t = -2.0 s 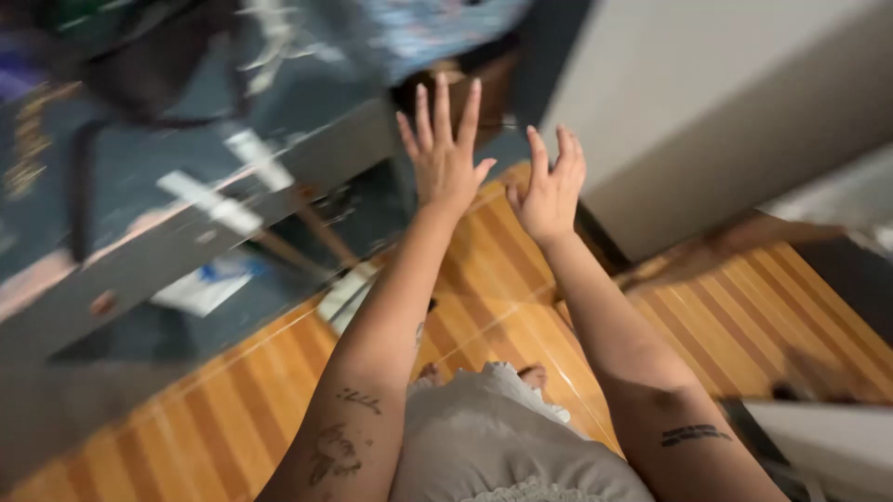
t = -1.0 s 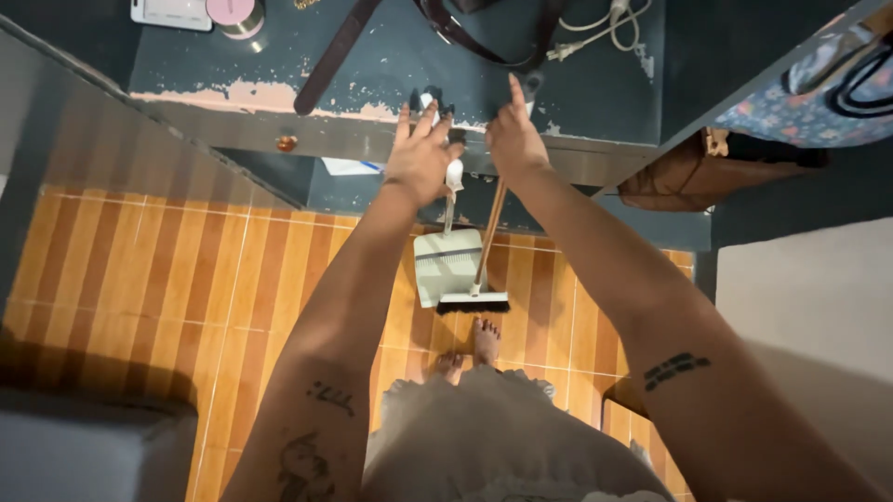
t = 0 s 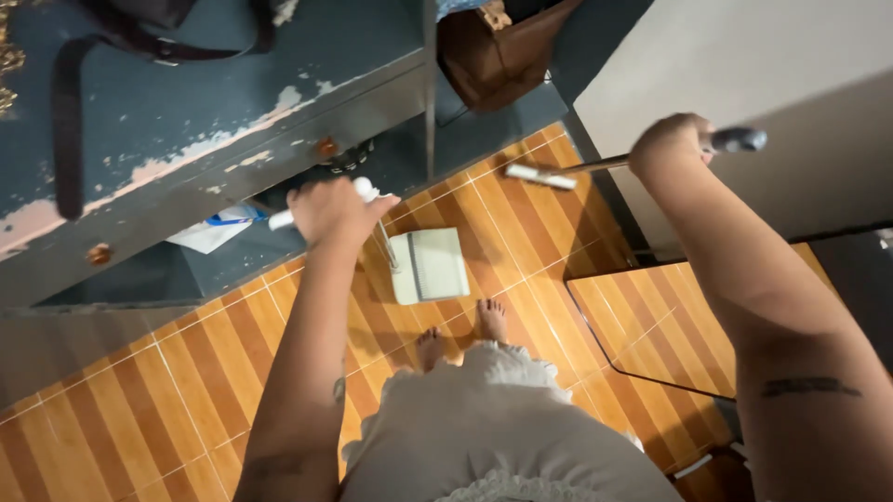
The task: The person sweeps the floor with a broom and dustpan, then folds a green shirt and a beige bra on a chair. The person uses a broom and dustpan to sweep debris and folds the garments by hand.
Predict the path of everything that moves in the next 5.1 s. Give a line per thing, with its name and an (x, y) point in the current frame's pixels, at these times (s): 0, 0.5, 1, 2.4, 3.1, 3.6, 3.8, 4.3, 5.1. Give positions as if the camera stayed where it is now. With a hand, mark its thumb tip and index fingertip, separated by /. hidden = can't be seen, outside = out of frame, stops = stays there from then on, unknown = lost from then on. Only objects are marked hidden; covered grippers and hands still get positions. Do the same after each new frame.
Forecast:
white long-handled dustpan: (426, 265) (447, 220) (457, 220) (451, 223) (403, 259) (399, 268) (394, 265) (396, 266) (364, 287)
broom with black bristles: (600, 165) (610, 144) (545, 203) (628, 179) (502, 225) (589, 190) (634, 186) (504, 256) (599, 225)
left hand: (398, 202)/(350, 203) (428, 176)/(392, 209) (473, 118)/(432, 149) (449, 156)/(411, 185) (374, 206)/(354, 241) (359, 202)/(335, 248) (368, 206)/(340, 239) (378, 195)/(351, 224) (272, 270)/(234, 297)
right hand: (656, 161)/(675, 167) (647, 162)/(653, 162) (590, 216)/(594, 220) (698, 191)/(716, 192) (545, 238)/(550, 244) (661, 188)/(683, 197) (687, 202)/(701, 194) (565, 271)/(566, 268) (648, 227)/(658, 214)

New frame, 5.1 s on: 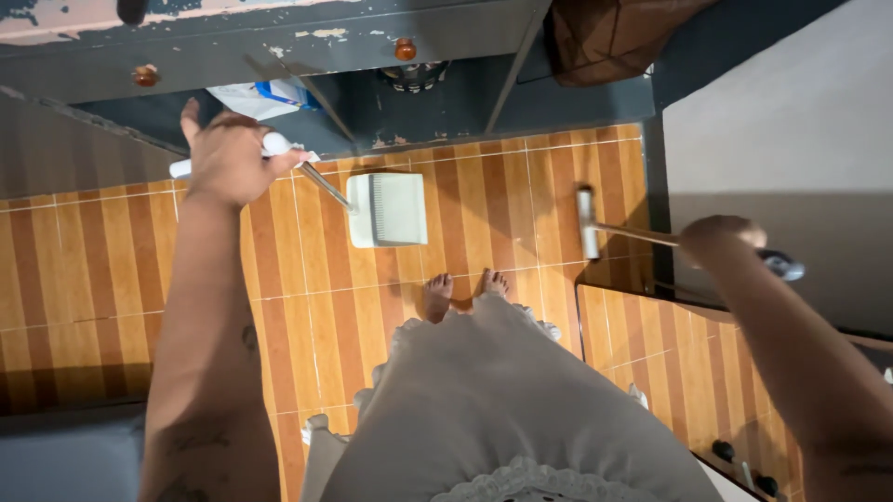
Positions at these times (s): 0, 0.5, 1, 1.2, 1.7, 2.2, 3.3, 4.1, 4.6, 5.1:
white long-handled dustpan: (386, 209) (372, 218) (349, 226) (327, 239) (309, 273) (324, 274) (308, 295) (277, 364) (270, 341) (273, 334)
broom with black bristles: (645, 236) (487, 224) (605, 186) (578, 185) (427, 199) (443, 193) (397, 218) (308, 265) (395, 222) (356, 262)
left hand: (307, 151)/(261, 164) (324, 150)/(282, 166) (226, 189)/(193, 225) (208, 239)/(193, 256) (226, 236)/(213, 255) (234, 234)/(219, 246) (211, 282)/(194, 296) (172, 396)/(168, 419) (167, 363)/(155, 377) (174, 333)/(158, 347)
right hand: (696, 255)/(711, 247) (553, 240)/(553, 252) (688, 187)/(697, 198) (626, 181)/(633, 180) (456, 182)/(468, 189) (532, 185)/(533, 179) (446, 197)/(463, 202) (352, 213)/(369, 214) (414, 185)/(433, 181) (411, 212)/(421, 208)

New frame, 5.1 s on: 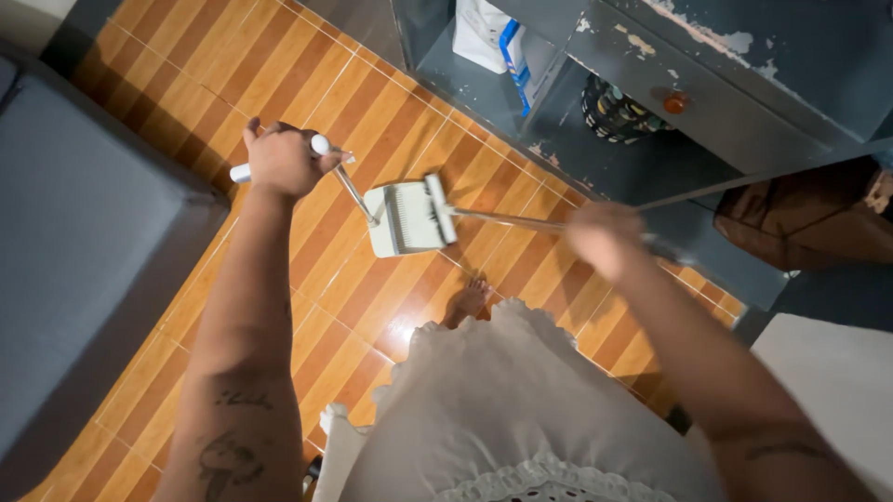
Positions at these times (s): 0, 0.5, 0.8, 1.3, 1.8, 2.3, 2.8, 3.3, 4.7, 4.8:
white long-handled dustpan: (402, 219) (479, 203) (556, 209) (569, 224) (550, 252) (549, 285) (547, 304) (541, 311) (510, 279) (504, 269)
broom with black bristles: (516, 220) (732, 312) (773, 388) (600, 330) (656, 411) (557, 373) outside (499, 424) (500, 413) (515, 407)
left hand: (345, 156)/(320, 156) (406, 141)/(373, 134) (494, 134)/(458, 128) (570, 148)/(546, 122) (558, 156)/(546, 129) (600, 233)/(596, 203) (621, 280)/(613, 243) (619, 295)/(621, 262) (567, 246)/(581, 220) (549, 200)/(558, 172)
right hand: (600, 221)/(605, 224) (805, 352)/(806, 359) (801, 430)/(809, 440) (625, 388)/(616, 396) (666, 479)/(662, 485) (546, 432)/(541, 438) outside (469, 478)/(469, 476) outside/(466, 501) (505, 489)/(495, 488)

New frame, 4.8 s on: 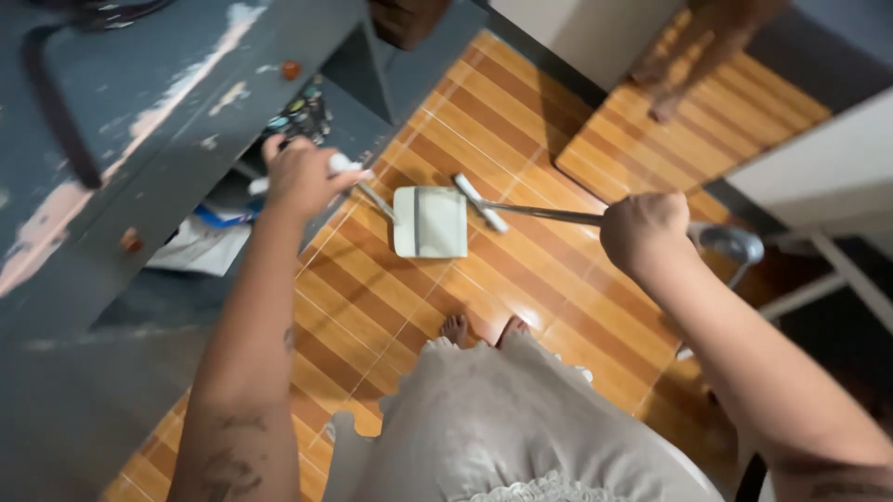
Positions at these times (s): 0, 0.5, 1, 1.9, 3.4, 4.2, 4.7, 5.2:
white long-handled dustpan: (428, 222) (340, 276) (291, 297) (274, 300) (274, 305) (269, 307) stops
broom with black bristles: (555, 215) (374, 230) (262, 234) (146, 228) (177, 264) (183, 269) (176, 259) (183, 255)
left hand: (364, 175)/(340, 166) (237, 252)/(215, 256) (173, 262)/(149, 258) (150, 252)/(119, 255) (159, 277)/(116, 280) (165, 284)/(105, 276) (166, 281)/(101, 277) (153, 271)/(89, 277)
right hand: (627, 226)/(628, 236) (369, 162)/(381, 155) (220, 185)/(240, 181) (88, 207)/(85, 204) (122, 253)/(117, 252) (142, 249)/(104, 248) (148, 225)/(110, 216) (152, 247)/(122, 210)

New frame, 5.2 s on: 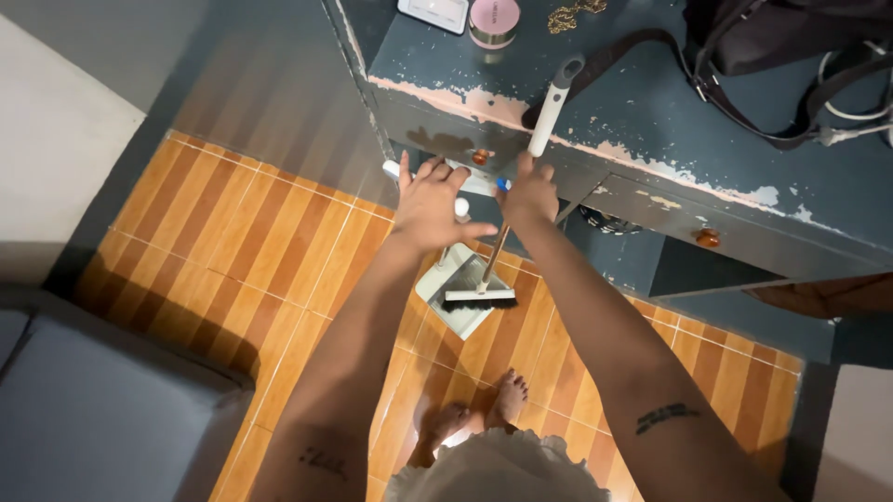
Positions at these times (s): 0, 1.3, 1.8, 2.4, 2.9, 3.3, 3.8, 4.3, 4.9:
white long-handled dustpan: (458, 284) hidden hidden hidden hidden (491, 299) stops
broom with black bristles: (502, 233) hidden hidden hidden hidden (579, 272) stops
left hand: (491, 234)/(467, 179) outside outside outside outside outside outside outside outside
right hand: (495, 192)/(522, 158) outside outside outside outside outside outside outside outside

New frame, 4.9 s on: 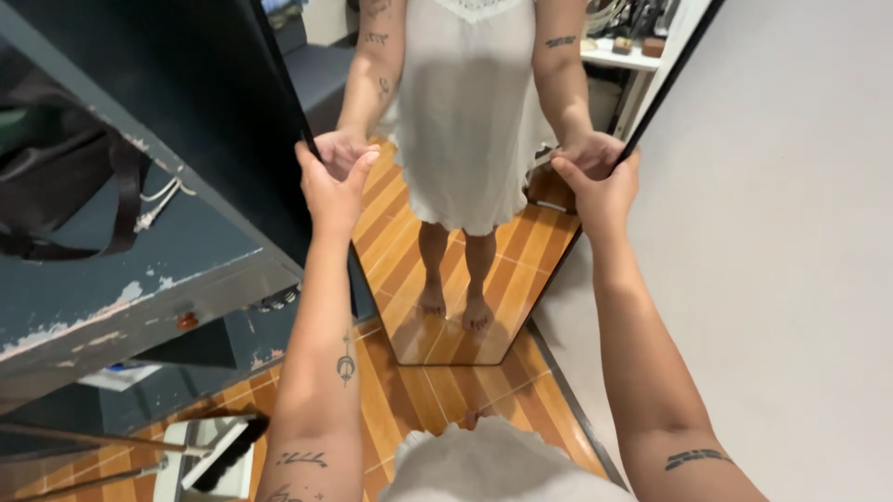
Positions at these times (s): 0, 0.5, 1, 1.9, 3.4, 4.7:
white long-handled dustpan: (193, 457) (193, 457) (193, 457) (193, 457) (193, 457) (148, 475)
broom with black bristles: (105, 439) (105, 439) (105, 439) (105, 439) (105, 439) (21, 441)
black-framed full-length mirror: (467, 153) (459, 165) (465, 182) (417, 289) stops
left hand: (373, 153)/(302, 138) (369, 141)/(299, 129) (366, 172)/(314, 161) (407, 203)/(300, 162) outside outside
right hand: (550, 158)/(607, 148) (545, 142)/(599, 135) (554, 173)/(601, 169) (527, 197)/(613, 159) outside outside

